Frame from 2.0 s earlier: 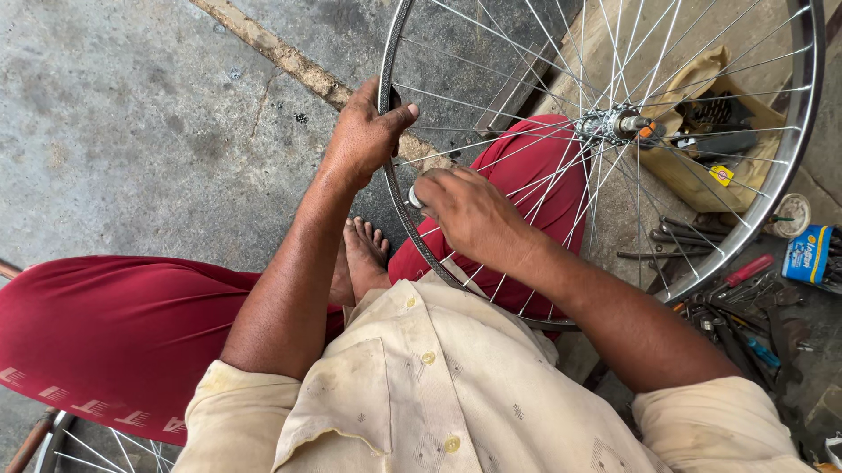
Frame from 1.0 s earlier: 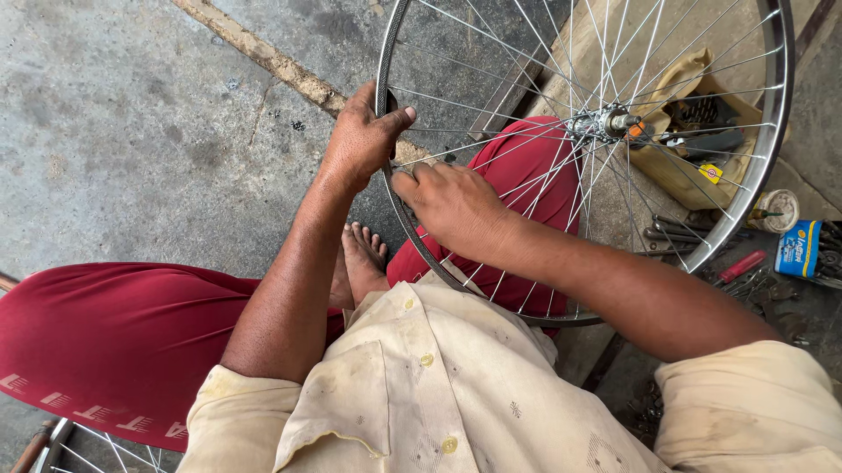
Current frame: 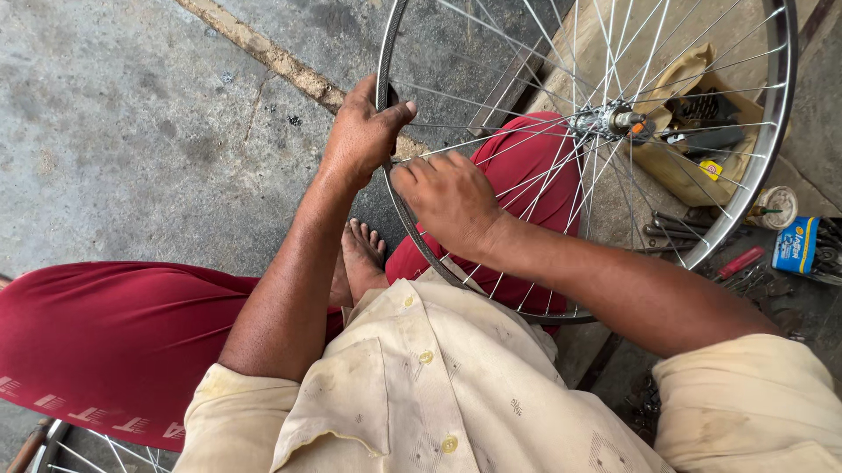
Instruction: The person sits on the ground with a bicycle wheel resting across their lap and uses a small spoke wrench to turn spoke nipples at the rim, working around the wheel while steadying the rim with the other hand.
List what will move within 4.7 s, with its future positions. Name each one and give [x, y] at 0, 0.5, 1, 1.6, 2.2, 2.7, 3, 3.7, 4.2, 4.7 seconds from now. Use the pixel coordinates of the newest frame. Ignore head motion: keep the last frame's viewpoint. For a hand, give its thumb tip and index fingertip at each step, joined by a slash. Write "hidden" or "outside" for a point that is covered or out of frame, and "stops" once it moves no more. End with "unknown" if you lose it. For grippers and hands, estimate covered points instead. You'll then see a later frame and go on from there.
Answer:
small round metal spoke wrench: hidden [422, 192] [417, 192] [411, 192] [411, 194] [411, 197] [417, 204] [426, 216] [433, 225] [455, 208]
right hand: [410, 186]/[412, 184] [430, 206]/[420, 174] [415, 196]/[418, 196] [422, 215]/[428, 191] [409, 191]/[413, 191] [431, 203]/[427, 191] [472, 212]/[466, 200] [432, 230]/[431, 222] [438, 244]/[444, 223] [458, 222]/[461, 213]

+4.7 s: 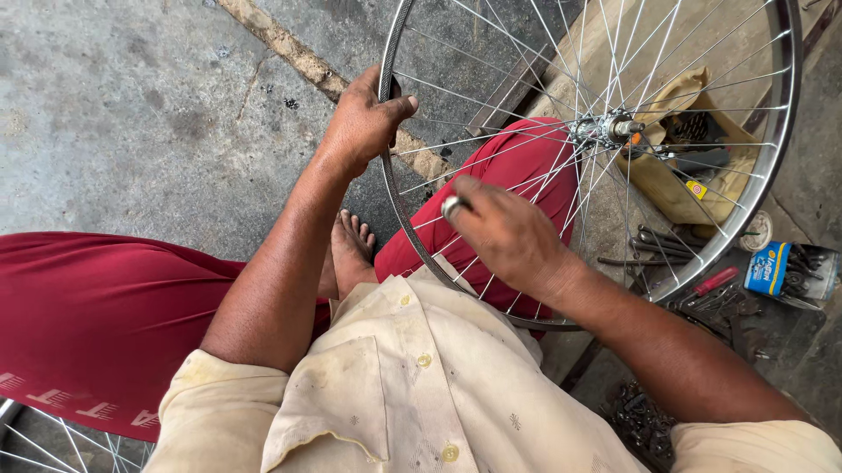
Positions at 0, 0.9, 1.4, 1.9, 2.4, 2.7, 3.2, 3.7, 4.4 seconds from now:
silver spoked bicycle wheel: [597, 130] [571, 129] [521, 105] [553, 126] [596, 129] stops
small round metal spoke wrench: [453, 206] hidden hidden hidden hidden [415, 180] stops
left hand: [414, 100]/[399, 93] [398, 104]/[382, 106] [369, 74]/[358, 90] [394, 90]/[375, 99] [423, 90]/[402, 90] [427, 91]/[405, 89] [430, 89]/[406, 91] [432, 91]/[411, 92] [429, 90]/[410, 82]
right hand: [454, 220]/[458, 211] [397, 202]/[388, 181] [374, 201]/[379, 191] [427, 191]/[423, 175] [449, 186]/[429, 163] [429, 187]/[418, 168] [424, 202]/[427, 170] [429, 199]/[432, 163] [420, 195]/[417, 165]

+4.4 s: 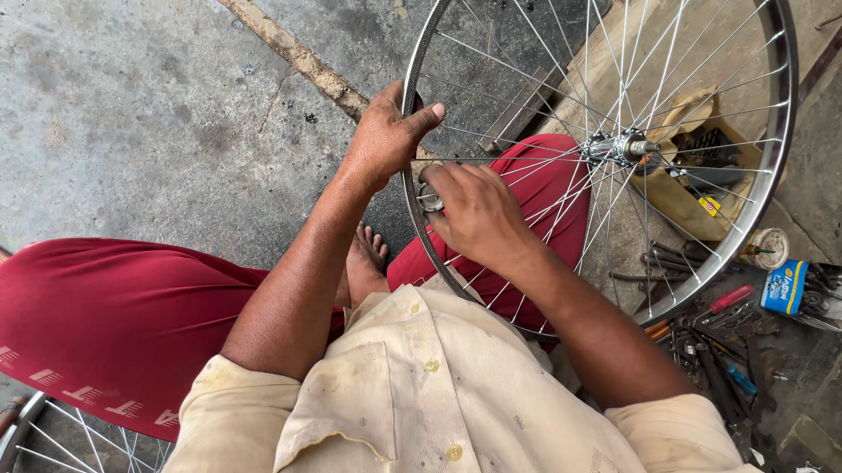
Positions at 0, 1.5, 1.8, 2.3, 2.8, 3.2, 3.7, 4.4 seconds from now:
left hand: [443, 109]/[425, 100] [446, 110]/[425, 100] [447, 110]/[425, 101] [446, 110]/[426, 99] [443, 93]/[426, 110] [436, 106]/[420, 107] [441, 105]/[421, 107] [428, 100]/[393, 83]
right hand: [433, 210]/[431, 181] [438, 218]/[443, 183] [439, 214]/[446, 187] [435, 211]/[434, 177] [439, 222]/[437, 204] [438, 217]/[439, 211] [433, 221]/[438, 220] [454, 218]/[453, 204]

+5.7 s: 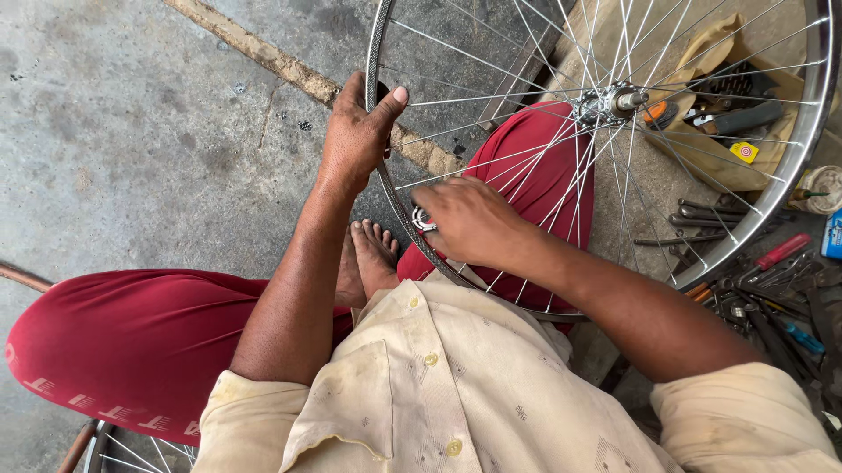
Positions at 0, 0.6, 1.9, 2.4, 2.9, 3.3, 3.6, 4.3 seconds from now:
left hand: [408, 89]/[387, 97] [408, 90]/[383, 82] [408, 91]/[386, 94] [409, 91]/[389, 95] [408, 92]/[386, 97] [408, 89]/[387, 96] [409, 93]/[376, 79] [411, 89]/[383, 82]

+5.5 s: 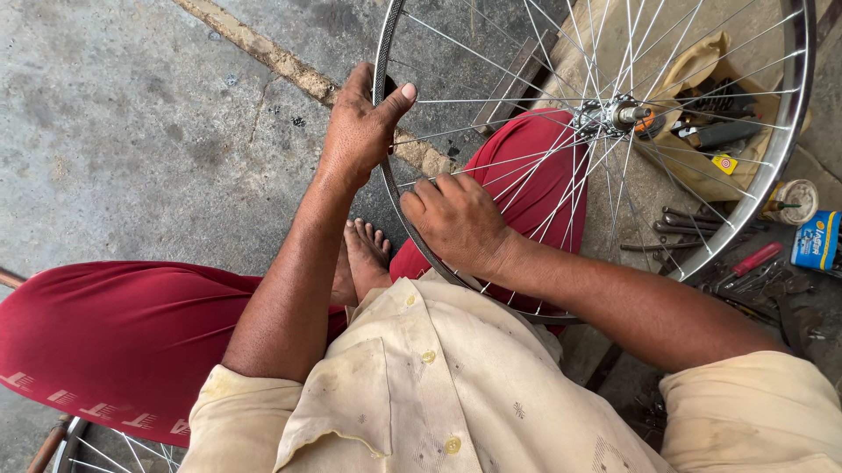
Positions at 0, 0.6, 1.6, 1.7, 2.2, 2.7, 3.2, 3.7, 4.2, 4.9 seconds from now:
small round metal spoke wrench: hidden [413, 217] hidden hidden [436, 214] [436, 219] stops
left hand: [418, 84]/[390, 77] [414, 84]/[374, 66] [410, 93]/[389, 93] [414, 90]/[390, 84] [420, 89]/[394, 77] [423, 90]/[398, 82] stops
right hand: [420, 215]/[423, 212] [426, 213]/[422, 204] [452, 246]/[451, 233] [453, 238]/[450, 226] [439, 208]/[432, 194] [442, 216]/[435, 193] [440, 225]/[431, 197] [443, 234]/[439, 209] [438, 238]/[441, 214] [440, 224]/[434, 200]

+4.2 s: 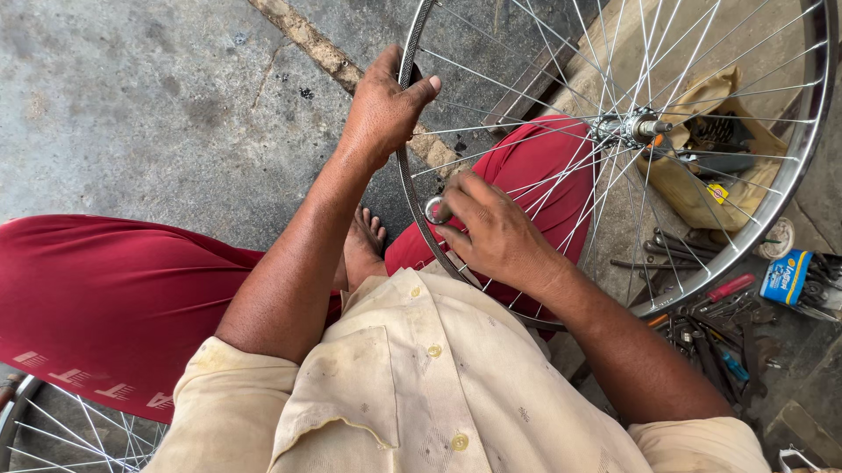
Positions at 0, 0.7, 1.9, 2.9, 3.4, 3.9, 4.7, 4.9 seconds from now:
left hand: [436, 83]/[413, 70] [436, 83]/[415, 72] [439, 78]/[415, 57] [434, 82]/[402, 56] [433, 87]/[409, 77] [435, 83]/[409, 72] [435, 84]/[414, 85] [433, 80]/[406, 75]
right hand: [439, 233]/[445, 209] [441, 219]/[438, 193] [440, 219]/[437, 192] [442, 220]/[442, 201] [426, 219]/[434, 213] [438, 225]/[441, 216] [435, 189]/[429, 177] [436, 215]/[433, 195]

